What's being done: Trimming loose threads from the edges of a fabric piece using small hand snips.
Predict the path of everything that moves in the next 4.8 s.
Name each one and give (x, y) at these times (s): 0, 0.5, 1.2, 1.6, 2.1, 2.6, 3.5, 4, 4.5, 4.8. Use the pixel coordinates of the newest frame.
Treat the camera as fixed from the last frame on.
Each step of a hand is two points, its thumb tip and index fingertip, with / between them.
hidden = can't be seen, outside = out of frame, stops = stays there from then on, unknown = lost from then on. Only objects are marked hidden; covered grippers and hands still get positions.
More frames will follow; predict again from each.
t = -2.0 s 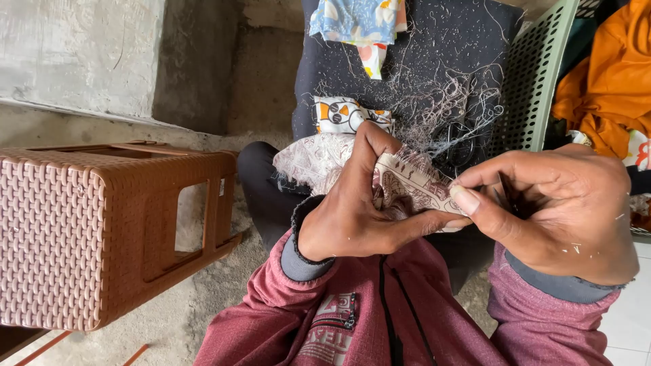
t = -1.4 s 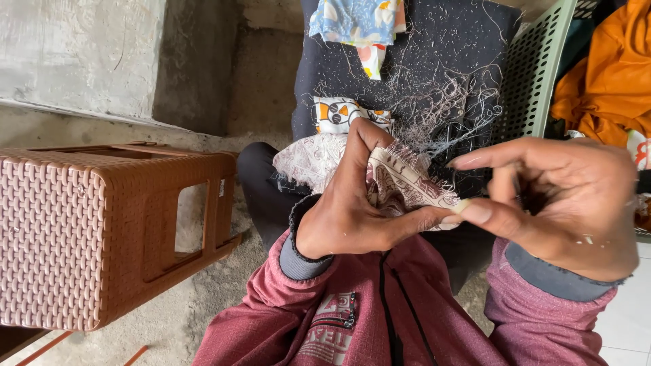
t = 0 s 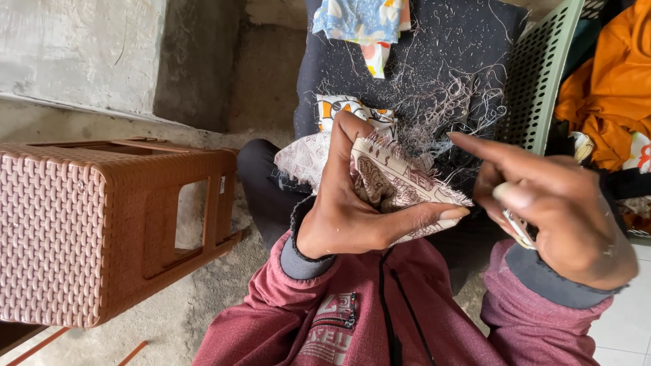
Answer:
cream fabric piece with maroon print: (403, 185) (404, 182) (396, 180) (396, 179) (395, 178) (395, 176) (398, 167) (402, 171) (405, 175) (399, 173)
small black and white thread snips: (517, 224) (490, 228) (485, 223) (486, 223) (486, 216) (530, 193) (544, 159) (513, 176) (553, 165) (602, 144)
left hand: (451, 212)/(386, 148) (444, 196)/(382, 147) (435, 196)/(377, 157) (435, 193)/(375, 157) (435, 191)/(371, 160) (438, 196)/(375, 146) (446, 179)/(383, 142) (437, 191)/(389, 137) (443, 195)/(384, 141) (441, 190)/(379, 136)
right hand: (507, 185)/(460, 130) (473, 209)/(454, 167) (466, 195)/(444, 176) (465, 190)/(444, 169) (467, 181)/(445, 154) (520, 150)/(493, 140) (508, 129)/(494, 146) (452, 188)/(442, 145) (484, 134)/(482, 153) (528, 95)/(559, 106)

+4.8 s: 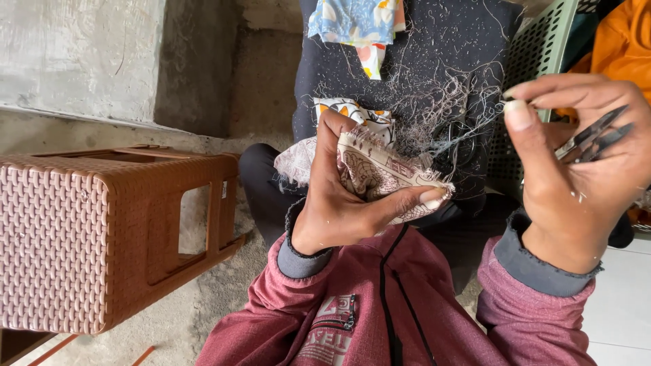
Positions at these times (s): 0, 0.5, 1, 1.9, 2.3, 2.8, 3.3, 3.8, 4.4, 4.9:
cream fabric piece with maroon print: (389, 175) (390, 174) (409, 184) (429, 194) (432, 203) (422, 204) (405, 199) (411, 200) (416, 211) (425, 203)
small black and white thread snips: (590, 140) (509, 187) (521, 193) (535, 182) (533, 200) (552, 214) (514, 196) (511, 219) (522, 216) (527, 204)
left hand: (431, 191)/(368, 139) (420, 180)/(355, 141) (408, 157)/(344, 135) (438, 182)/(410, 173) (436, 187)/(388, 182) (441, 205)/(371, 187) (442, 210)/(365, 186) (449, 215)/(375, 189) (452, 237)/(399, 200) (435, 214)/(422, 202)
right hand: (516, 93)/(546, 104) (441, 202)/(460, 197) (445, 190)/(464, 184) (462, 164)/(470, 164) (460, 188)/(464, 187) (475, 209)/(479, 199) (531, 202)/(493, 124) (520, 198)/(501, 190) (448, 207)/(452, 205) (464, 198)/(461, 197)

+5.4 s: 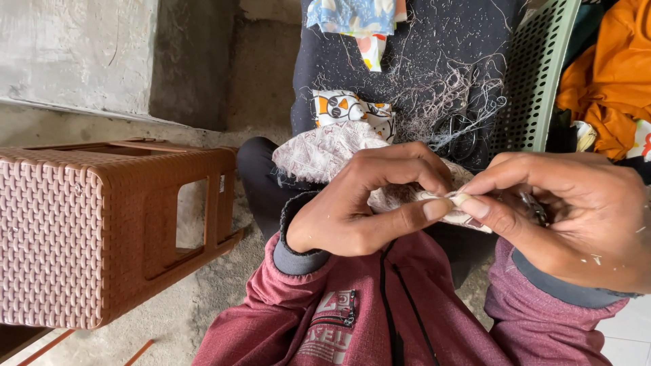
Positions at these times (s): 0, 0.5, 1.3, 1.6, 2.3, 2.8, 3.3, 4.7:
cream fabric piece with maroon print: (427, 198) (433, 199) (433, 187) (432, 196) (417, 199) (408, 197) (409, 196) (415, 190)
small black and white thread snips: (535, 207) (532, 207) (523, 179) (525, 188) (518, 201) (494, 219) (490, 221) (489, 198)
left hand: (441, 209)/(446, 208) (451, 213)/(420, 201) (447, 179)/(420, 170) (447, 194)/(398, 195) (461, 220)/(372, 198) (453, 215)/(379, 197) (449, 208)/(379, 190) (448, 193)/(385, 193)
right hand: (463, 201)/(460, 197) (467, 197)/(469, 193) (462, 162)/(469, 169) (460, 174)/(462, 176) (513, 216)/(469, 153) (511, 233)/(500, 192) (502, 230)/(490, 194) (496, 187)/(487, 165)

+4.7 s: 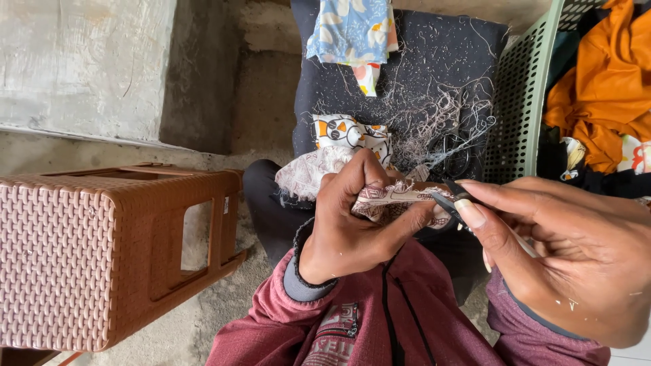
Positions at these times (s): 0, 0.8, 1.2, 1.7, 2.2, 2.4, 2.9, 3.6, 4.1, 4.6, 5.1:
small black and white thread snips: (466, 205) (464, 206) (464, 207) (472, 189) (494, 206) (490, 203) (498, 186) (499, 184) (495, 193) (507, 183) (497, 193)
left hand: (431, 203)/(376, 204) (432, 201)/(374, 198) (431, 204)/(379, 197) (438, 207)/(386, 196) (435, 208)/(392, 196) (433, 206)/(386, 195) (435, 210)/(379, 191) (433, 215)/(385, 188) (436, 214)/(387, 185) (433, 211)/(380, 182) (432, 215)/(385, 185)
right hand: (471, 196)/(462, 177) (471, 201)/(459, 179) (467, 201)/(454, 179) (478, 191)/(472, 164) (434, 210)/(435, 185) (438, 205)/(432, 190) (441, 190)/(443, 191) (447, 191)/(433, 182) (438, 195)/(433, 194) (450, 175)/(442, 180) (436, 196)/(433, 203)

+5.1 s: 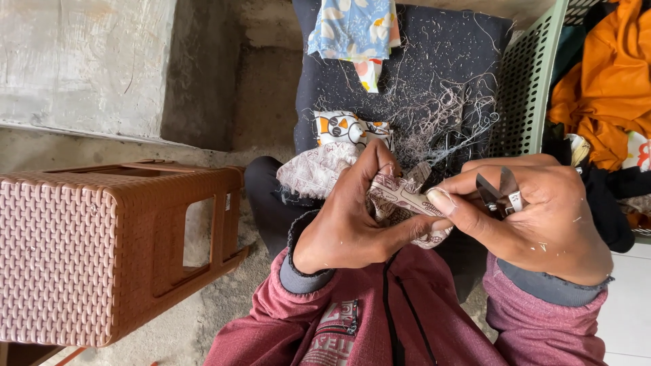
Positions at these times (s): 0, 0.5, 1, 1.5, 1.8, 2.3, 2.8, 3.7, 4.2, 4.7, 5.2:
cream fabric piece with maroon print: (407, 200) (409, 194) (412, 199) (411, 192) (410, 189) (397, 188) (400, 189) (396, 185) (391, 193) (398, 201) (402, 206)
small black and white thread snips: (500, 194) (498, 183) (500, 194) (484, 192) (487, 189) (501, 182) (502, 187) (500, 182) (486, 199) (500, 203) (500, 199)
left hand: (434, 215)/(386, 186) (438, 211)/(386, 180) (441, 215)/(387, 186) (438, 206)/(393, 179) (434, 202)/(391, 175) (426, 195)/(374, 172) (436, 199)/(382, 172) (414, 185)/(380, 180) (418, 187)/(367, 175) (427, 210)/(363, 178) (409, 186)/(346, 169)
right hand: (438, 196)/(435, 204) (446, 180)/(440, 184) (437, 199)/(431, 190) (444, 191)/(444, 177) (449, 182)/(451, 168) (438, 192)/(460, 198) (444, 185)/(445, 196) (447, 187)/(454, 183) (440, 222)/(433, 189) (450, 234)/(473, 228) (449, 233)/(472, 223)

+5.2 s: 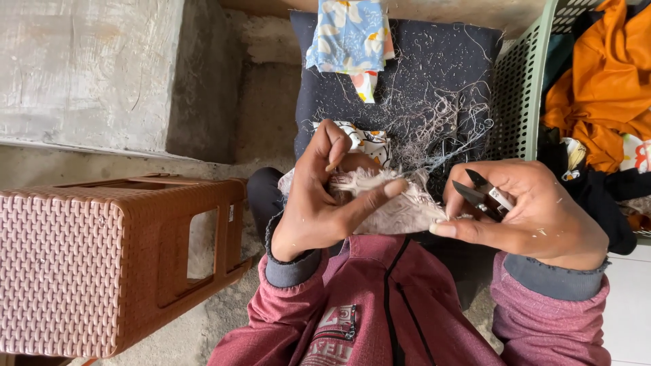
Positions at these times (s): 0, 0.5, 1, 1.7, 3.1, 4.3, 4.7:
cream fabric piece with maroon print: (392, 205) (405, 196) (384, 182) (417, 200) (426, 219) (419, 199) (422, 202)
small black and white thread snips: (486, 197) (487, 166) (485, 175) (478, 192) (493, 191) (446, 201) (448, 202)
left hand: (396, 185)/(337, 171) (398, 185)/(396, 187) (347, 142)/(342, 155) (424, 218)/(414, 190) (448, 244)/(416, 199) (438, 209)/(412, 175) (438, 214)/(417, 185)
right hand: (439, 231)/(461, 221) (451, 177)/(443, 167) (439, 201)/(460, 191) (423, 220)/(432, 180) (446, 191)/(449, 196) (445, 183)/(440, 192) (443, 184)/(441, 199)

